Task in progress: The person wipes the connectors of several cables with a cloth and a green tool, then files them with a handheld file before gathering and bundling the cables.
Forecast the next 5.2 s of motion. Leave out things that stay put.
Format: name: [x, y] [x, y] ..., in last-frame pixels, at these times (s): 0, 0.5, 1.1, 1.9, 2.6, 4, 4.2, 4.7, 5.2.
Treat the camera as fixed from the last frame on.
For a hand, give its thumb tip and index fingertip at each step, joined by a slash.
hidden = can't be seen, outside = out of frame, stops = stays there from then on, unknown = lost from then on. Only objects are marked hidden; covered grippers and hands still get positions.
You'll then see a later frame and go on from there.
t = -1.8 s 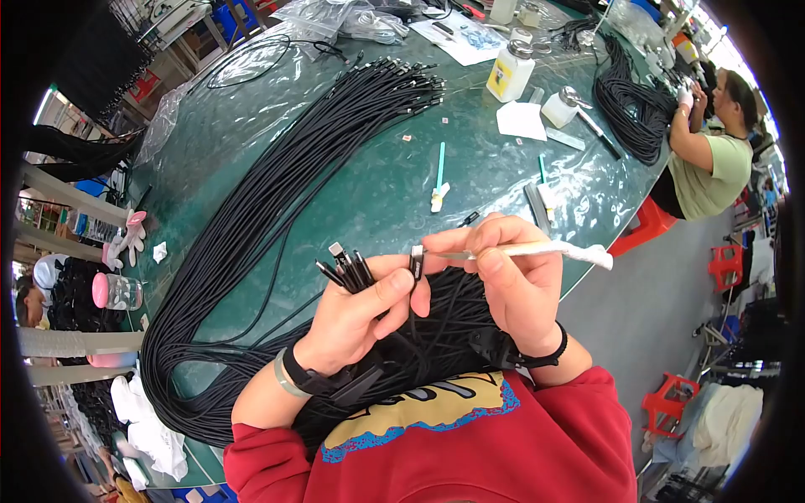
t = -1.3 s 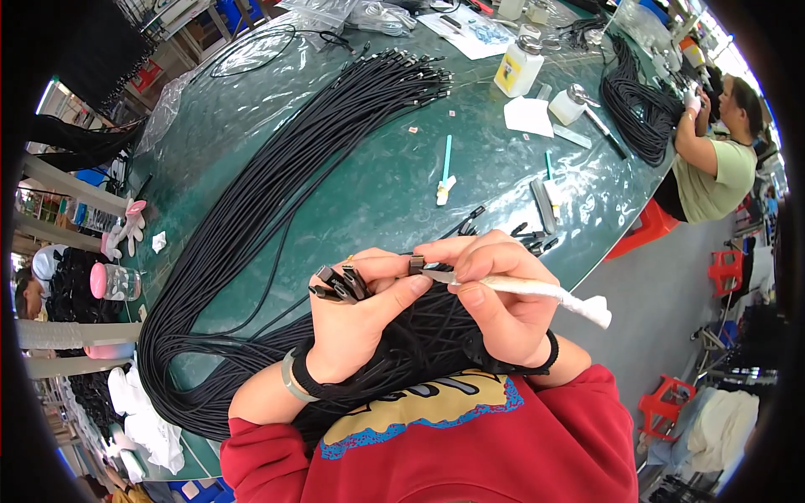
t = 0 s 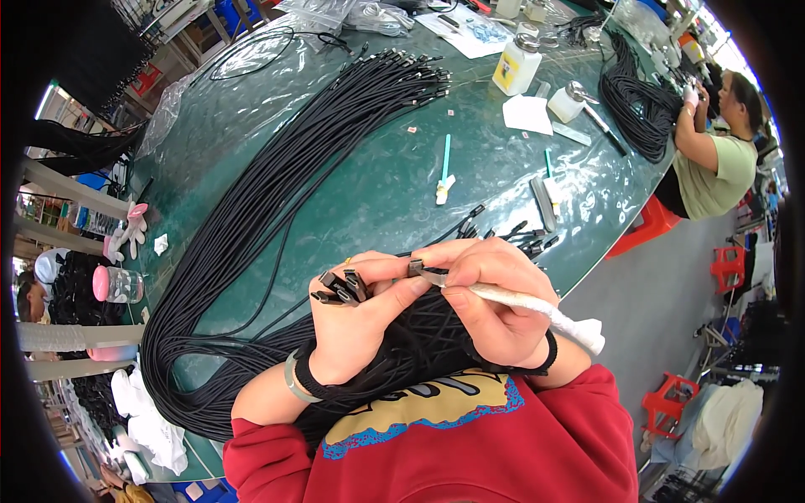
white-wrapped blade tool: [516, 301] [529, 295] [504, 184] stops
green stick with white cloth: [551, 177] [551, 177] [551, 177] [555, 175] [510, 227] [514, 231] [515, 225] [510, 225] [534, 150]
bunch of black cables: [348, 290] [347, 285] [348, 274] [350, 280] [346, 281] [350, 274] [351, 271] stops
left hand: [421, 284]/[412, 267] [418, 280]/[412, 268] [416, 281]/[409, 261] [415, 285]/[411, 271] [418, 286]/[410, 274] [402, 259]/[425, 266] [402, 258]/[424, 265] [400, 256]/[424, 272] [405, 254]/[430, 257]
right hand: [450, 286]/[453, 285] [459, 281]/[460, 280] [482, 213]/[489, 215] [558, 193]/[561, 194] [463, 260]/[449, 243] [466, 253]/[457, 241] [467, 249]/[457, 235] [471, 238]/[461, 223] [534, 179]/[535, 177]

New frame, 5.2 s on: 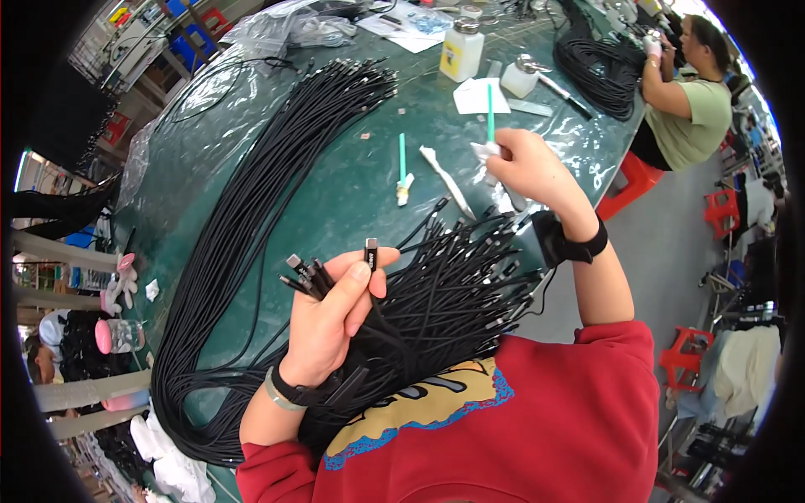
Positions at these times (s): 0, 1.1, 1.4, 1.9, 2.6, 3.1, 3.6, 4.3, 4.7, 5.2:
green stick with white cloth: [491, 132] [541, 149] stops
grey handheld file: [514, 196] [410, 272] [364, 213] [374, 215] [372, 218] [379, 254] [422, 207] [474, 263] [477, 234] [458, 269]
bunch of black cables: [317, 283] [332, 308] [338, 309] [322, 297] [338, 315] [348, 322] [370, 327] [385, 272] [381, 290] [376, 307]
left hand: [364, 263]/[393, 260] [383, 292]/[410, 297] [391, 297]/[415, 302] [397, 307]/[399, 291] [405, 311]/[397, 303] [403, 308]/[393, 299] [423, 303]/[422, 285] [417, 257]/[434, 250] [432, 276]/[437, 266] [430, 295]/[431, 289]
right hand: [494, 162]/[496, 159] [421, 274]/[401, 267] [382, 223]/[367, 212] [392, 224]/[377, 215] [388, 233]/[373, 220] [398, 257]/[398, 250] [441, 220]/[450, 223] [488, 255]/[470, 260] [491, 232]/[472, 232] [468, 272]/[451, 260]

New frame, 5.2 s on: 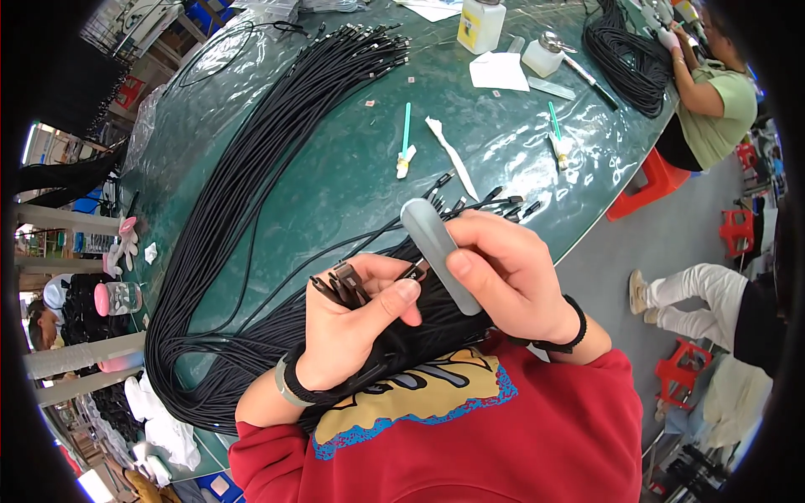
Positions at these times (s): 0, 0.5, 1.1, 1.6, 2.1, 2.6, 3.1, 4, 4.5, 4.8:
grey handheld file: [440, 255] [399, 226] [431, 199] [454, 220] [419, 264] [418, 238] [429, 230] [422, 270] [443, 217] [413, 209]
bunch of black cables: [348, 289] [360, 304] [351, 307] [357, 300] [351, 291] [359, 297] [358, 299] [349, 283] [355, 298] [361, 299]
left hand: [407, 281]/[410, 274] [421, 301]/[421, 291] [415, 304]/[413, 293] [409, 287]/[413, 279] [384, 273]/[408, 301] [395, 281]/[411, 311] [393, 277]/[410, 309] [400, 284]/[414, 285] [417, 299]/[415, 284] [424, 300]/[422, 282]
right hand: [449, 261]/[431, 245] [419, 240]/[403, 222] [438, 195]/[428, 186] [469, 224]/[450, 208] [432, 269]/[421, 246] [427, 240]/[417, 218] [435, 237]/[426, 216] [439, 270]/[422, 250] [451, 221]/[439, 202] [425, 235]/[412, 215]

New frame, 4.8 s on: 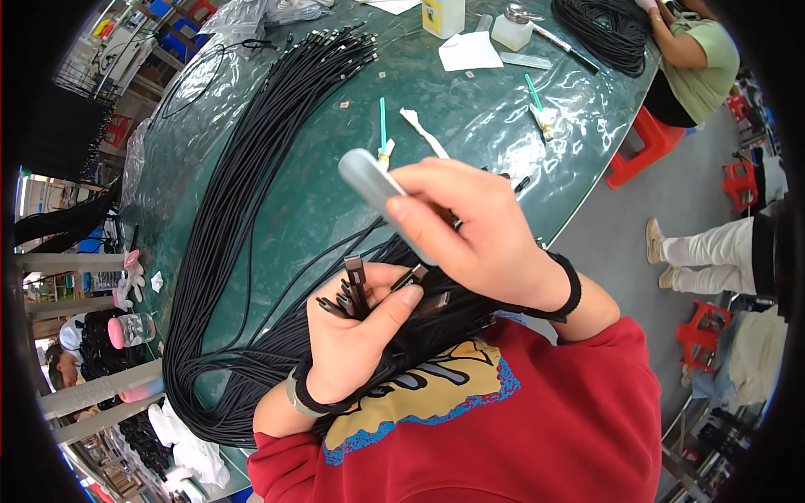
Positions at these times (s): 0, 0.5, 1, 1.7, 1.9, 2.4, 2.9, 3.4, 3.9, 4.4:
grey handheld file: [386, 204] [475, 170] [434, 239] [382, 278] [345, 243] [352, 233] [366, 220] [395, 279] [366, 258] [361, 262]
bunch of black cables: [350, 299] [368, 239] [305, 285] [331, 333] [341, 336] [340, 343] [318, 320] [308, 319] [320, 328] [350, 359]
left hand: [413, 294]/[409, 276] [390, 220]/[404, 200] [334, 257]/[374, 240] [366, 303]/[387, 294] [383, 311]/[400, 299] [381, 310]/[395, 296] [377, 309]/[400, 302] [369, 306]/[367, 289] [382, 309]/[380, 299] [388, 311]/[383, 296]
right hand: [402, 228]/[386, 209] [483, 170]/[454, 149] [441, 231]/[418, 209] [391, 274]/[352, 239] [363, 244]/[327, 208] [363, 237]/[333, 201] [364, 211]/[340, 174] [402, 267]/[371, 231] [373, 254]/[342, 221] [371, 251]/[346, 224]

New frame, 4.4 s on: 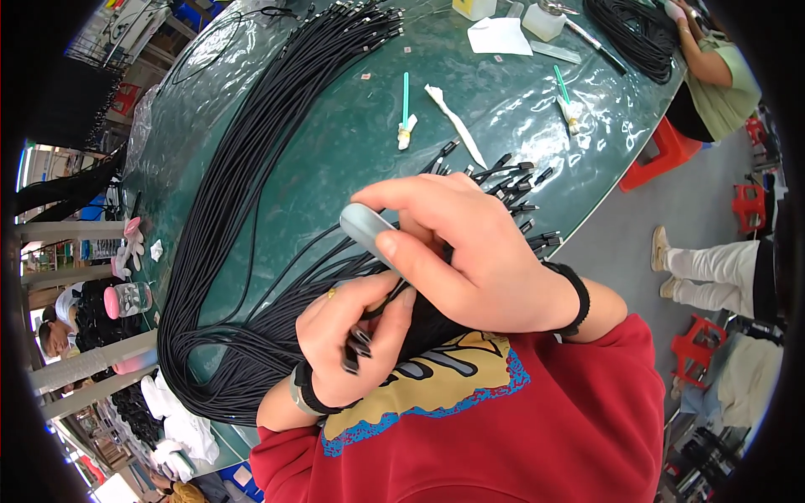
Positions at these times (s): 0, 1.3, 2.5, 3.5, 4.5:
grey handheld file: [380, 239] [450, 220] [371, 230] [408, 254] [450, 225]
bunch of black cables: [357, 343] [347, 259] [348, 318] [339, 295] [342, 272]
left hand: [401, 293]/[398, 277] [376, 242]/[404, 226] [413, 297]/[419, 284] [380, 269]/[410, 281] [384, 257]/[409, 273]
right hand: [392, 228]/[368, 196] [455, 208]/[433, 166] [398, 231]/[367, 196] [419, 250]/[391, 215] [452, 235]/[427, 204]

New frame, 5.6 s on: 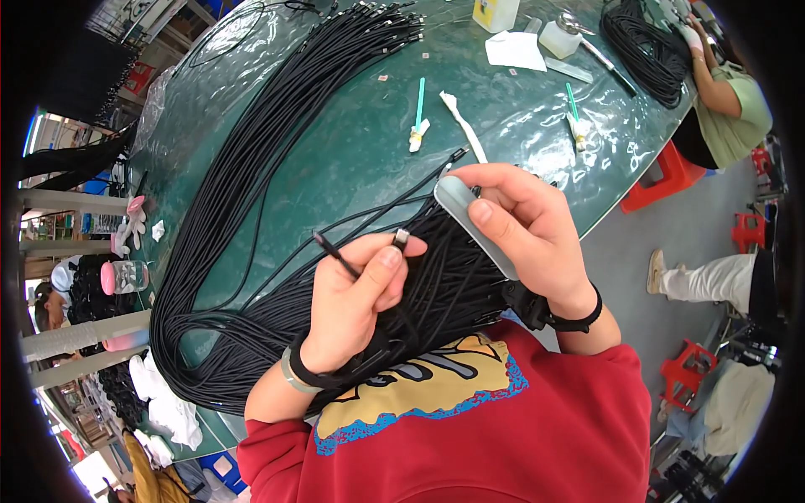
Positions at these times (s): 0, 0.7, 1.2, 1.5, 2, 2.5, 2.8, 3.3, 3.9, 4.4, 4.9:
grey handheld file: [475, 225] [386, 228] [390, 182] [443, 225] [403, 241] [383, 204] [379, 220] [463, 228] [427, 179] [460, 234] [381, 207]
bunch of black cables: [345, 263] [369, 304] [387, 311] [352, 285] [369, 286] [376, 288] [362, 272] [349, 259] [380, 262] [394, 246] [417, 277]
left hand: [388, 253]/[414, 246] [417, 292]/[429, 286] [424, 286]/[433, 275] [393, 265]/[412, 263] [396, 264]/[417, 283] [403, 268]/[421, 284] [395, 261]/[416, 286] [386, 255]/[415, 284] [418, 264]/[430, 246] [385, 265]/[406, 245] [411, 290]/[427, 274]
right hand: [475, 208]/[458, 182] [406, 229]/[386, 196] [404, 192]/[391, 157] [446, 207]/[428, 178] [413, 234]/[389, 202] [402, 204]/[384, 170] [399, 228]/[377, 185] [467, 243]/[455, 214] [437, 191]/[432, 166] [463, 223]/[449, 198] [402, 214]/[389, 187]

